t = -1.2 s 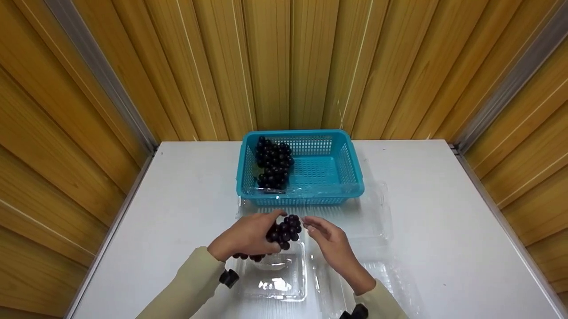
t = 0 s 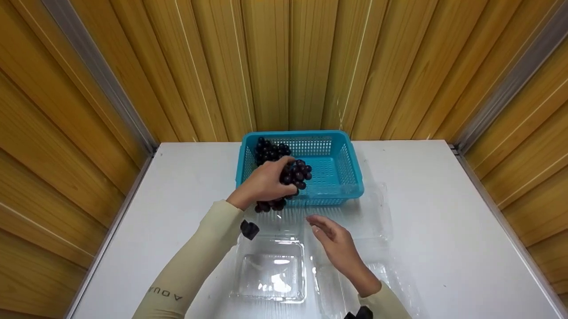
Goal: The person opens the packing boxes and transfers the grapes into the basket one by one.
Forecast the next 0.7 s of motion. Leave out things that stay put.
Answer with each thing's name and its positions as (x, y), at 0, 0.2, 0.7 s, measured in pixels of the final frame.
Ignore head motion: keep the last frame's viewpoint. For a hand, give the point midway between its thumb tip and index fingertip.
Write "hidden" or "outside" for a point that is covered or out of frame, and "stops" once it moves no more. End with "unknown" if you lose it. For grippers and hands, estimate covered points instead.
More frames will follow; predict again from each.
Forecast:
bunch of dark grapes: (285, 184) (285, 174) (291, 156)
left hand: (301, 176) (301, 167) (304, 146)

